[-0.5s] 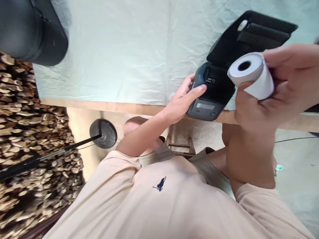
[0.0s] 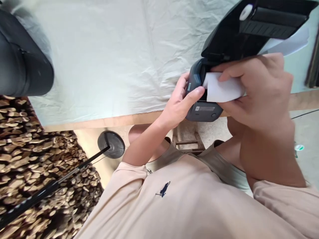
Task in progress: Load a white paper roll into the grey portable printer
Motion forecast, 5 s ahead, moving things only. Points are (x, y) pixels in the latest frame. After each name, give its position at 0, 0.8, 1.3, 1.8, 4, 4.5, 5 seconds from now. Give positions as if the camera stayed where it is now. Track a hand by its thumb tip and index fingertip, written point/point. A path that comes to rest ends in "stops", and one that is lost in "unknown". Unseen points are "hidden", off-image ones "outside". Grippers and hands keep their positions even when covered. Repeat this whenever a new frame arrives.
grey portable printer: (208, 92) (200, 97) (203, 97) (201, 101) (211, 102) (204, 88) (191, 93)
white paper roll: (224, 87) (200, 109) (202, 122) (197, 128) (218, 114) (217, 116) (254, 87)
left hand: (201, 85)/(202, 74) (195, 111)/(193, 79) (191, 109)/(191, 76) (191, 101)/(202, 80) (197, 94)/(207, 88) (164, 119)/(161, 107) (168, 89)/(193, 82)
right hand: (219, 97)/(223, 78) (224, 94)/(245, 59) (223, 98)/(219, 65) (212, 106)/(219, 69) (249, 83)/(244, 62) (216, 110)/(219, 83) (264, 73)/(254, 48)

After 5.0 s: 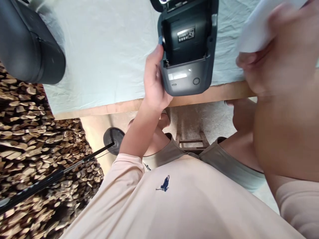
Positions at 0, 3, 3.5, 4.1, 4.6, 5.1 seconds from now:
grey portable printer: (187, 50) (198, 46) (197, 48) (199, 55) (195, 49) (203, 47)
white paper roll: (264, 27) (231, 47) stops
white paper roll: hidden hidden hidden (212, 40) (195, 49) (204, 54)
left hand: (162, 47)/(189, 34) (178, 39)/(196, 24) (179, 39)/(202, 35) (186, 45)/(201, 40) (191, 54)/(193, 41) (196, 66)/(184, 22)

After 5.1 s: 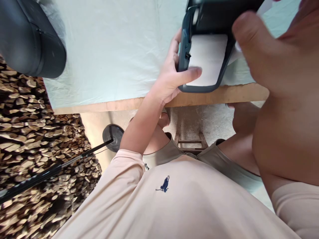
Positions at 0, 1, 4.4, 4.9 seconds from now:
grey portable printer: (207, 48) (203, 53) (207, 56) (207, 56)
white paper roll: (208, 54) (197, 79) hidden hidden
left hand: (198, 67)/(189, 20) (177, 46)/(193, 49) (191, 42)/(205, 45) (190, 42)/(214, 39)

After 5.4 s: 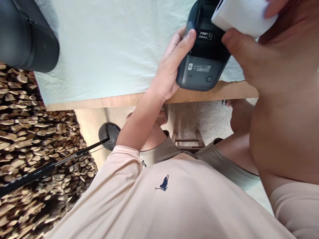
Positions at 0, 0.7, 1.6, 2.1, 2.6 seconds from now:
grey portable printer: (203, 48) (206, 53) (205, 42) stops
white paper roll: hidden (212, 38) (207, 42) (204, 56) (203, 68)
left hand: (193, 33)/(211, 22) (187, 42)/(206, 29) (198, 49)/(196, 13) unknown

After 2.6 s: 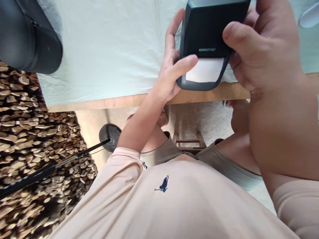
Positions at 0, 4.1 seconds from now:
white paper roll: (204, 68) (288, 26)
white paper roll: (310, 16) (263, 7)
left hand: (193, 53)/(180, 8) (201, 34)/(212, 38)
right hand: (229, 36)/outside (248, 39)/outside

